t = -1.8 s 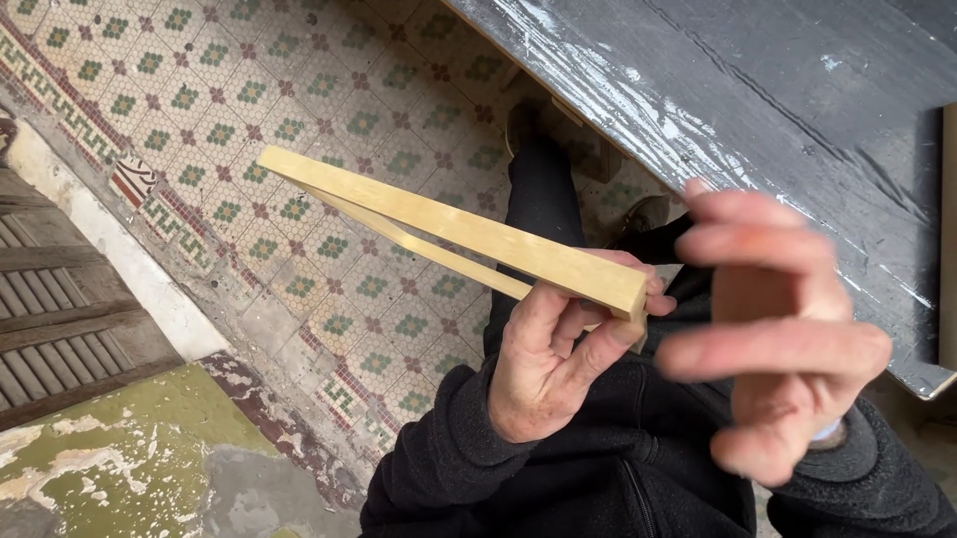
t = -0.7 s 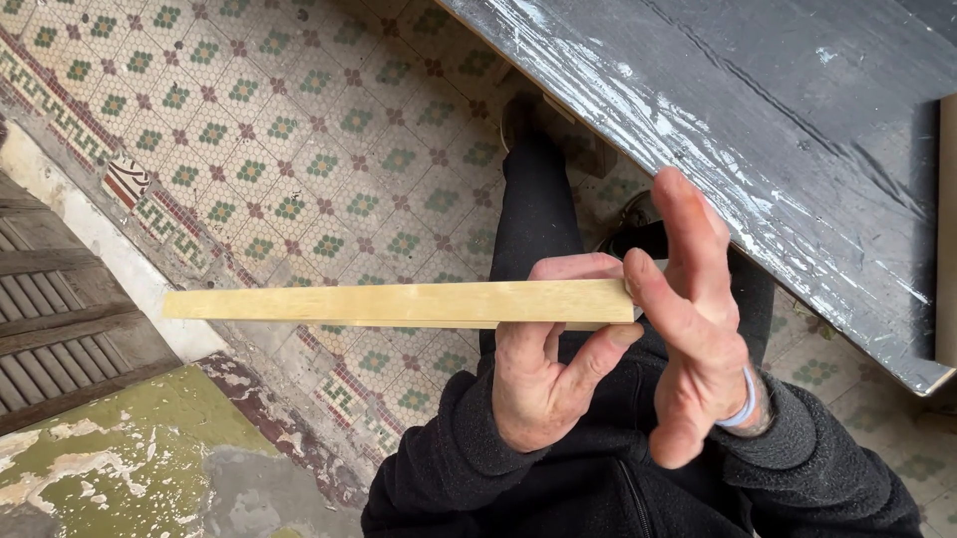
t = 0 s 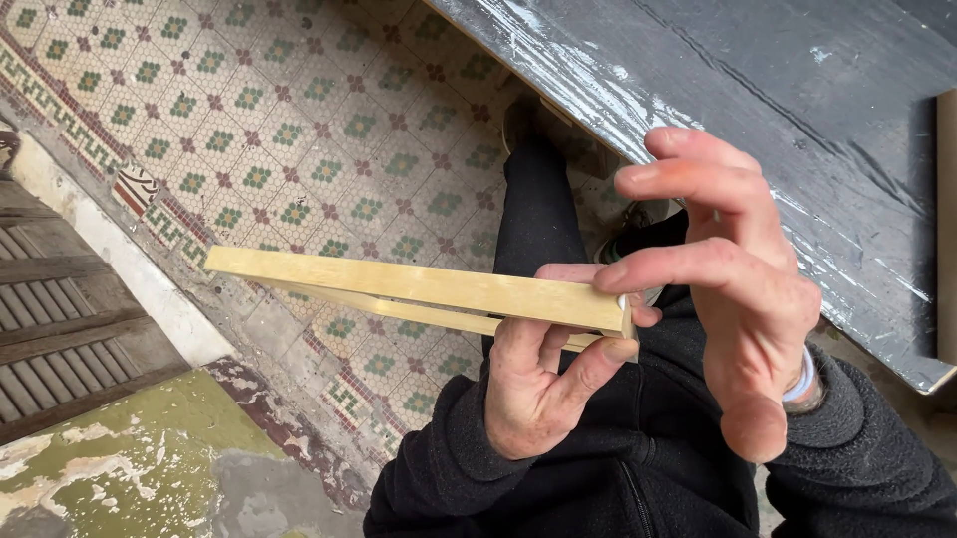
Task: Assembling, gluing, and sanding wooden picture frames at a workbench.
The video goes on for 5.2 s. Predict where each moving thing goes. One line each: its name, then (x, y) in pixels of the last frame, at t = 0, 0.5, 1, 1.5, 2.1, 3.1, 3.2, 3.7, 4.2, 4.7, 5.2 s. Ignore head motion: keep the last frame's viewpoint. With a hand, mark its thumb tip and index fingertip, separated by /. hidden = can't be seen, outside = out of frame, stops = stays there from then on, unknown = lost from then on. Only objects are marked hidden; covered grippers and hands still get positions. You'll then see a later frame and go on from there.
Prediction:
light wooden picture frame: (423, 297) (434, 293) (473, 277) (376, 298) (320, 234) (437, 195) (430, 180) (390, 233) (387, 234) (394, 233) (403, 226)
left hand: (628, 345)/(616, 304) (613, 344)/(605, 299) (590, 341)/(590, 286) (615, 320)/(598, 290) (360, 279)/(413, 207) (458, 207)/(473, 145) (508, 225)/(516, 167) (581, 258)/(576, 218) (577, 262)/(574, 218) (580, 272)/(570, 239) (590, 279)/(588, 241)
right hand: (794, 466)/(623, 274) (875, 501)/(670, 335) (604, 314)/(646, 177) (698, 280)/(736, 152) (678, 251)/(680, 198) (701, 268)/(692, 216) (721, 305)/(696, 224) (675, 403)/(646, 217) (648, 421)/(614, 251) (754, 418)/(620, 232) (751, 441)/(617, 266)

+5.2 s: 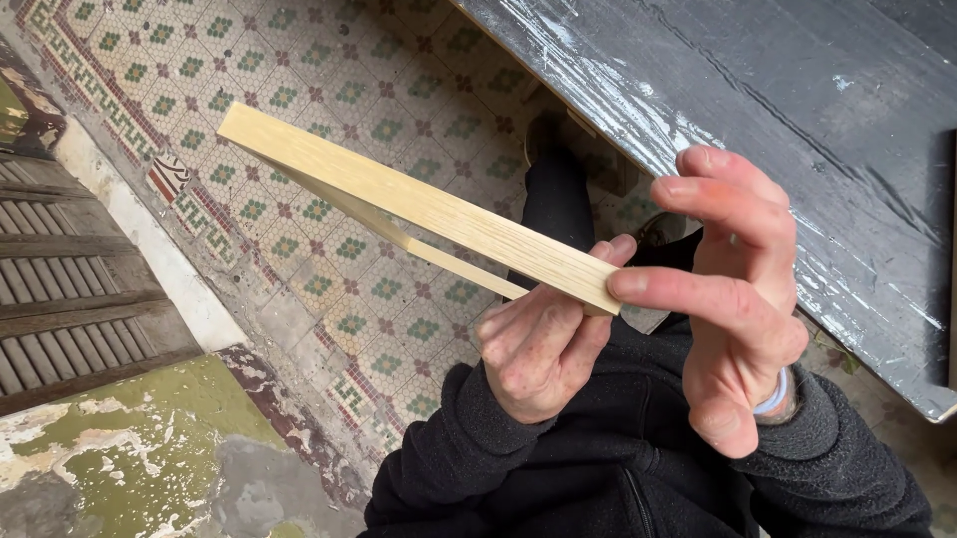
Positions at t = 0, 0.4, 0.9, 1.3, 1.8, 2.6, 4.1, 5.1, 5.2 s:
light wooden picture frame: (429, 227) (435, 230) (435, 234) (433, 231) (437, 231) (425, 235) (731, 115) (828, 88) (828, 88)
left hand: (603, 289)/(603, 253) (608, 291)/(606, 254) (601, 287)/(603, 251) (606, 285)/(607, 251) (611, 291)/(612, 256) (600, 286)/(590, 245) (730, 268)/(776, 255) (571, 300)/(624, 153) (553, 281)/(623, 136)
right hand: (749, 450)/(629, 278) (791, 488)/(653, 336) (700, 481)/(628, 311) (759, 448)/(649, 278) (794, 490)/(655, 345) (762, 418)/(717, 249) (804, 439)/(790, 356) (633, 425)/(656, 242) (615, 451)/(655, 267)

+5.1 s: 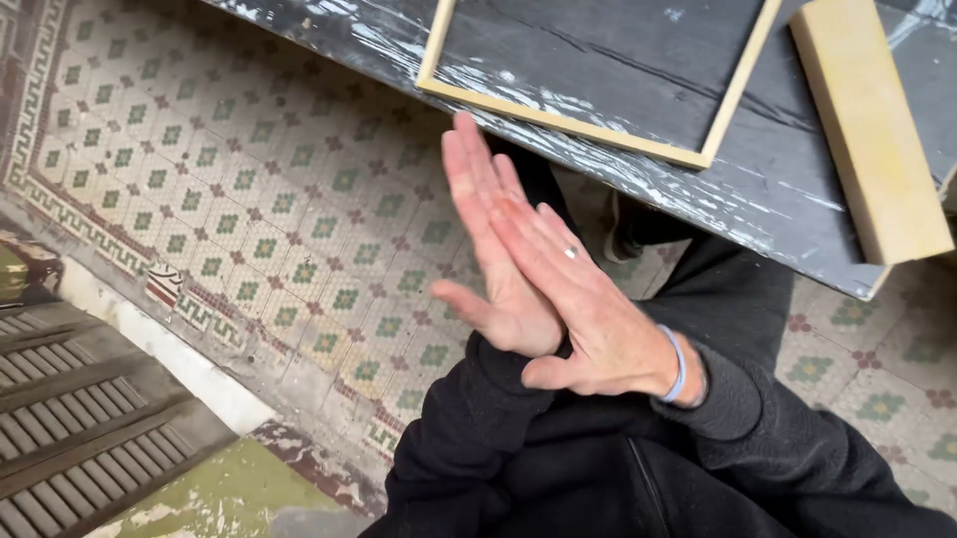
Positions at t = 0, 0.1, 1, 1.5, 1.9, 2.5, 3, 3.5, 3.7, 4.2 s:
left hand: (420, 295)/(442, 146) (396, 285)/(431, 133) (466, 219)/(478, 119) (515, 256)/(541, 146) (706, 283)/(678, 182) (581, 207)/(634, 205) (540, 280)/(539, 140) (631, 237)/(660, 193) (760, 250)/(827, 222) (650, 188)/(669, 160)
right hand: (526, 385)/(505, 212) (523, 414)/(510, 236) (558, 411)/(554, 247) (587, 400)/(586, 248) (890, 260)/(679, 214) (670, 429)/(625, 287) (639, 473)/(597, 307) outside/(777, 231) (945, 294)/(777, 262) (832, 190)/(908, 106)

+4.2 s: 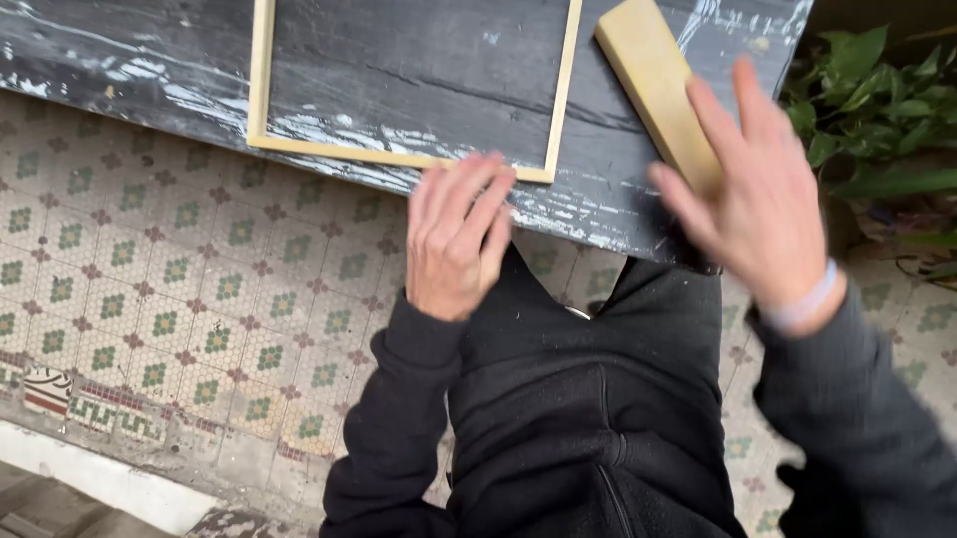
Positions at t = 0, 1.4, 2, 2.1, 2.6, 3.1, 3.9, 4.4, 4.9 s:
light wooden picture frame: (416, 52) (465, 66) (464, 66) (474, 77) (476, 85) (477, 88) (472, 91) (465, 89) (463, 77)
long wooden sanding block: (673, 105) (608, 150) (636, 185) (647, 147) (648, 152) (666, 163) (653, 146) (643, 158) (641, 160)
left hand: (499, 209)/(508, 180) (543, 191)/(543, 184) (544, 199)/(546, 185) (544, 202)/(546, 187) (543, 201)/(546, 187) (543, 198)/(546, 184) stops
right hand: (651, 179)/(683, 97) (636, 239)/(619, 188) (644, 241)/(636, 193) (635, 230)/(628, 187) (636, 232)/(627, 185) (654, 234)/(645, 183) (639, 226)/(632, 175) (648, 229)/(640, 177) (654, 227)/(647, 181)

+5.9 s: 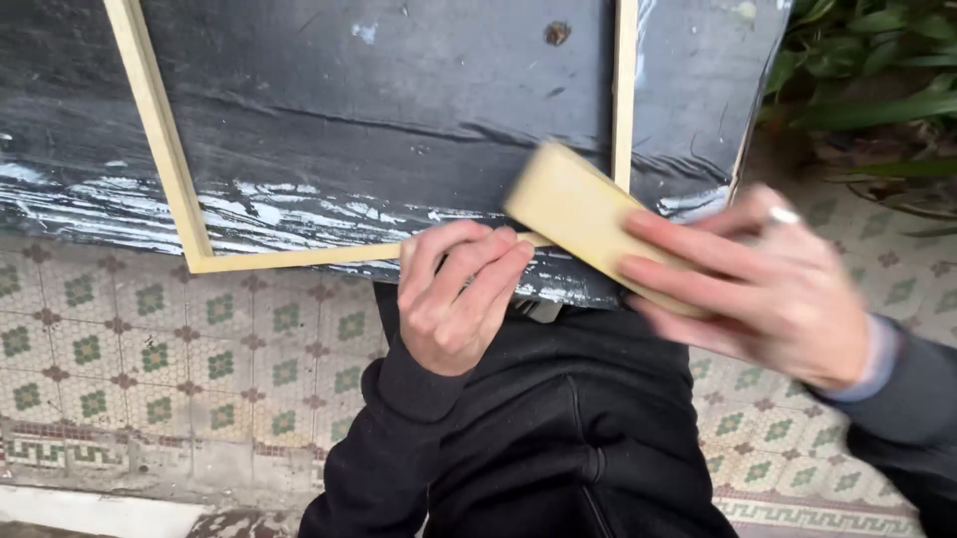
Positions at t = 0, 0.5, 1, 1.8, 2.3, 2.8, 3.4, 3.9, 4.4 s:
light wooden picture frame: (389, 105) (388, 103) (382, 100) (392, 102) (424, 102) (424, 102) (458, 96) (474, 111) (470, 103)
long wooden sanding block: (636, 251) (622, 242) (624, 220) (623, 218) hidden hidden (769, 267) (652, 243) (655, 237)
left hand: (522, 255)/(525, 242) (524, 256)/(526, 243) (517, 255)/(519, 243) (512, 258)/(519, 241) (581, 289)/(598, 259) (680, 176)/(629, 94) (525, 300)/(551, 264) (527, 286)/(535, 274) (571, 305)/(544, 283)
right hand: (675, 281)/(661, 238) (663, 293)/(658, 246) (666, 288)/(658, 238) (649, 274)/(641, 223) unknown

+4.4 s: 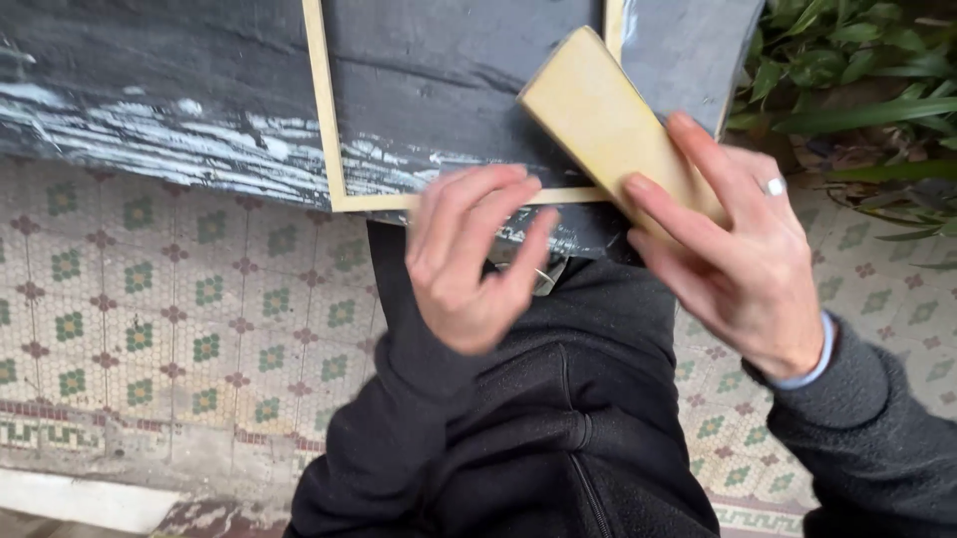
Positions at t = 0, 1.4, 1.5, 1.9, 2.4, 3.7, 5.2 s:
light wooden picture frame: (470, 39) (467, 73) (460, 80) (476, 72) (477, 72) (478, 75) (462, 84)
long wooden sanding block: (636, 157) (646, 184) (583, 148) (646, 209) (637, 219) (652, 218) (595, 172)
left hand: (558, 218)/(534, 187) (524, 223)/(535, 204) (526, 228)/(537, 208) (526, 228)/(532, 209) (524, 237)/(534, 215) (526, 240)/(535, 222) (527, 261)/(535, 238)
right hand: (643, 243)/(630, 185) (633, 252)/(620, 202) (628, 239)/(616, 186) (639, 265)/(627, 217) (636, 271)/(622, 219) (643, 269)/(637, 218) (647, 252)/(638, 210)

